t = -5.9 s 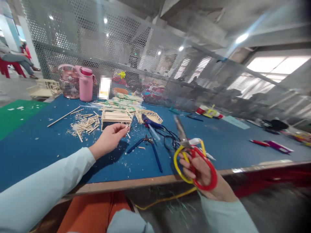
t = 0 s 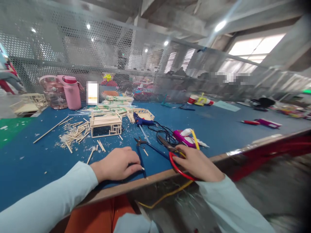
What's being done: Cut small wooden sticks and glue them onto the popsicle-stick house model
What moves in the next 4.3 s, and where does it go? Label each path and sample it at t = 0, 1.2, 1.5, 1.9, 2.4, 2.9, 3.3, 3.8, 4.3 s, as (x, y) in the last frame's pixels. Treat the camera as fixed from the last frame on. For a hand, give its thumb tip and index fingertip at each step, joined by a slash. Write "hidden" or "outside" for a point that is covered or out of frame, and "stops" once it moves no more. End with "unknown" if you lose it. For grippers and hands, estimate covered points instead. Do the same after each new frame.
red and yellow handled scissors: (176, 153) (158, 139) (158, 139) (158, 139) (158, 139) (158, 139) (158, 139) (158, 139) (168, 144)
small wooden stick: (143, 169) (113, 133) (111, 133) (121, 118) (123, 118) (122, 120) (132, 112) (124, 121) (115, 131)
left hand: (143, 168)/(140, 169) (108, 134)/(108, 136) (113, 134)/(111, 136) (107, 130)/(107, 132) (108, 132)/(107, 134) (107, 133)/(106, 134) (108, 133)/(107, 134) (108, 132)/(108, 133) (118, 133)/(116, 133)
right hand: (175, 154)/(174, 152) (116, 137)/(114, 135) (109, 134)/(110, 136) (120, 120)/(123, 125) (124, 118)/(124, 121) (123, 120)/(123, 123) (134, 114)/(133, 117) (162, 148)/(165, 150) (169, 149)/(166, 138)

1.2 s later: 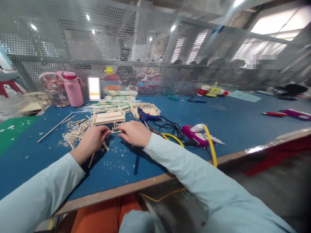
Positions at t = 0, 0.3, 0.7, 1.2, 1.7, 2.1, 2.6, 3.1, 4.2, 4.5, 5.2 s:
red and yellow handled scissors: (163, 137) (163, 137) (163, 137) (163, 137) (163, 137) (163, 137) (163, 137) (178, 145) (134, 125) (116, 146) (116, 147)
small wooden stick: (116, 131) (114, 131) (123, 115) (126, 115) (125, 117) (136, 108) (127, 118) (117, 130) (119, 132) (112, 126) (115, 127)
left hand: (111, 132)/(111, 134) (115, 133)/(114, 134) (110, 128)/(110, 130) (111, 130)/(110, 132) (111, 131)/(110, 131) (111, 130)/(110, 131) (111, 130)/(111, 131) (121, 132)/(119, 131) (118, 132)/(117, 144) (108, 124)/(112, 137) (111, 128)/(111, 143)
right hand: (119, 135)/(117, 133) (112, 132)/(113, 134) (123, 118)/(126, 122) (127, 115)/(128, 118) (126, 116)/(127, 120) (138, 110)/(137, 114) (170, 146)/(173, 148) (177, 147)/(174, 135) (119, 132)/(127, 120) (110, 153)/(111, 134) (115, 151)/(108, 141)

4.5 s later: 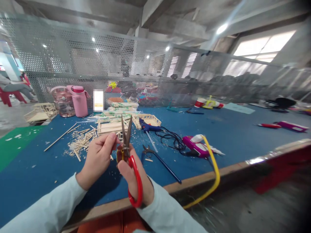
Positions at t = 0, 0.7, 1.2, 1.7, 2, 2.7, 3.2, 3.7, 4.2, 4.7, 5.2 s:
red and yellow handled scissors: (127, 154) (126, 155) (126, 159) (128, 158) (128, 157) (128, 157) (128, 157) (128, 159) (129, 162) (147, 167) (180, 161)
small wooden stick: (118, 136) (122, 137) (120, 137) (122, 141) (123, 141) (123, 140) (122, 138) (121, 140) (123, 143) (122, 141) (122, 148)
left hand: (115, 134)/(118, 147) (118, 138)/(117, 152) (118, 137)/(115, 152) (120, 139)/(115, 155) (120, 140)/(117, 155) (121, 139)/(119, 153) (121, 140)/(121, 147) (119, 141)/(121, 148) (120, 146)/(122, 152) (120, 143)/(124, 142) (121, 147)/(120, 152)
right hand: (118, 161)/(117, 144) (122, 160)/(115, 150) (128, 166)/(113, 152) (132, 169)/(114, 148) (132, 171)/(114, 146) unknown

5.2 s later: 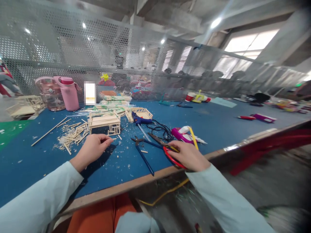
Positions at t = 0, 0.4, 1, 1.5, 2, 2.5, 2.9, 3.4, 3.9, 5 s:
red and yellow handled scissors: (168, 150) (157, 152) (160, 142) (160, 142) (160, 142) (160, 142) (160, 142) (160, 142) (160, 142) (166, 140)
small wooden stick: (114, 139) (116, 142) (109, 134) (109, 132) (120, 118) (118, 118) (118, 119) (117, 119) (117, 120) (116, 127)
blue handled pliers: (145, 148) (138, 147) (141, 145) stops
left hand: (113, 139)/(112, 144) (114, 141)/(114, 146) (102, 133)/(106, 135) (107, 130)/(106, 132) (106, 132)/(105, 133) (107, 132)/(105, 134) (107, 132)/(106, 133) (107, 132)/(106, 133) (107, 132)/(106, 133) (116, 123)/(112, 125)
right hand: (168, 150)/(167, 149) (154, 150)/(154, 148) (113, 133)/(113, 133) (107, 133)/(108, 130) (121, 119)/(120, 121) (120, 121)/(118, 122) (119, 121)/(118, 123) (118, 122)/(117, 124) (118, 123)/(116, 125) (155, 142)/(151, 131)

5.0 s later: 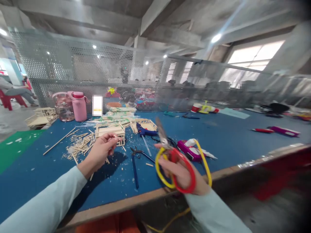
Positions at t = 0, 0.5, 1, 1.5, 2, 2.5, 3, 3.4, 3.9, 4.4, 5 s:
red and yellow handled scissors: (169, 154) (132, 128) (131, 130) (117, 142) (117, 143) (117, 142) (117, 142) (116, 142) (117, 141) (119, 139) (117, 141)
small wooden stick: (120, 138) (122, 132) (117, 133) (113, 127) (113, 127) (112, 127) (113, 128) (113, 128) (113, 128) (110, 129) (112, 127)
left hand: (120, 135)/(116, 136) (123, 135)/(120, 138) (118, 130)/(115, 142) (110, 125)/(110, 137) (110, 126)/(109, 138) (110, 127)/(109, 138) (111, 127)/(109, 139) (111, 127)/(111, 139) (111, 127)/(110, 138) (109, 126)/(109, 134) (110, 129)/(112, 129)
right hand: (158, 155)/(154, 143) (121, 132)/(125, 124) (118, 135)/(124, 126) (112, 149)/(108, 137) (109, 150)/(105, 139) (114, 155)/(105, 142) (115, 156)/(108, 142) (114, 155)/(108, 145) (114, 150)/(111, 145) (111, 144)/(110, 135) (107, 147)/(108, 136)

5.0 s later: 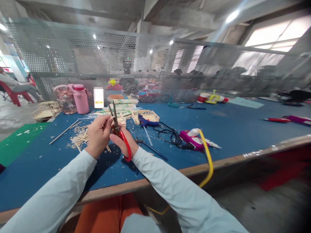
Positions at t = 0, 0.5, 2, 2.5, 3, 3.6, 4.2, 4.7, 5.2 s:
red and yellow handled scissors: (119, 131) (118, 131) (118, 130) (150, 141) (176, 150) (172, 148) stops
small wooden stick: (113, 117) (112, 117) (113, 117) (112, 116) (109, 134) (118, 136) (121, 130) stops
left hand: (111, 119)/(113, 120) (111, 120)/(113, 119) (111, 120)/(113, 120) (112, 120)/(114, 118) (108, 134)/(107, 137) (118, 135)/(116, 140) (113, 134)/(113, 136) stops

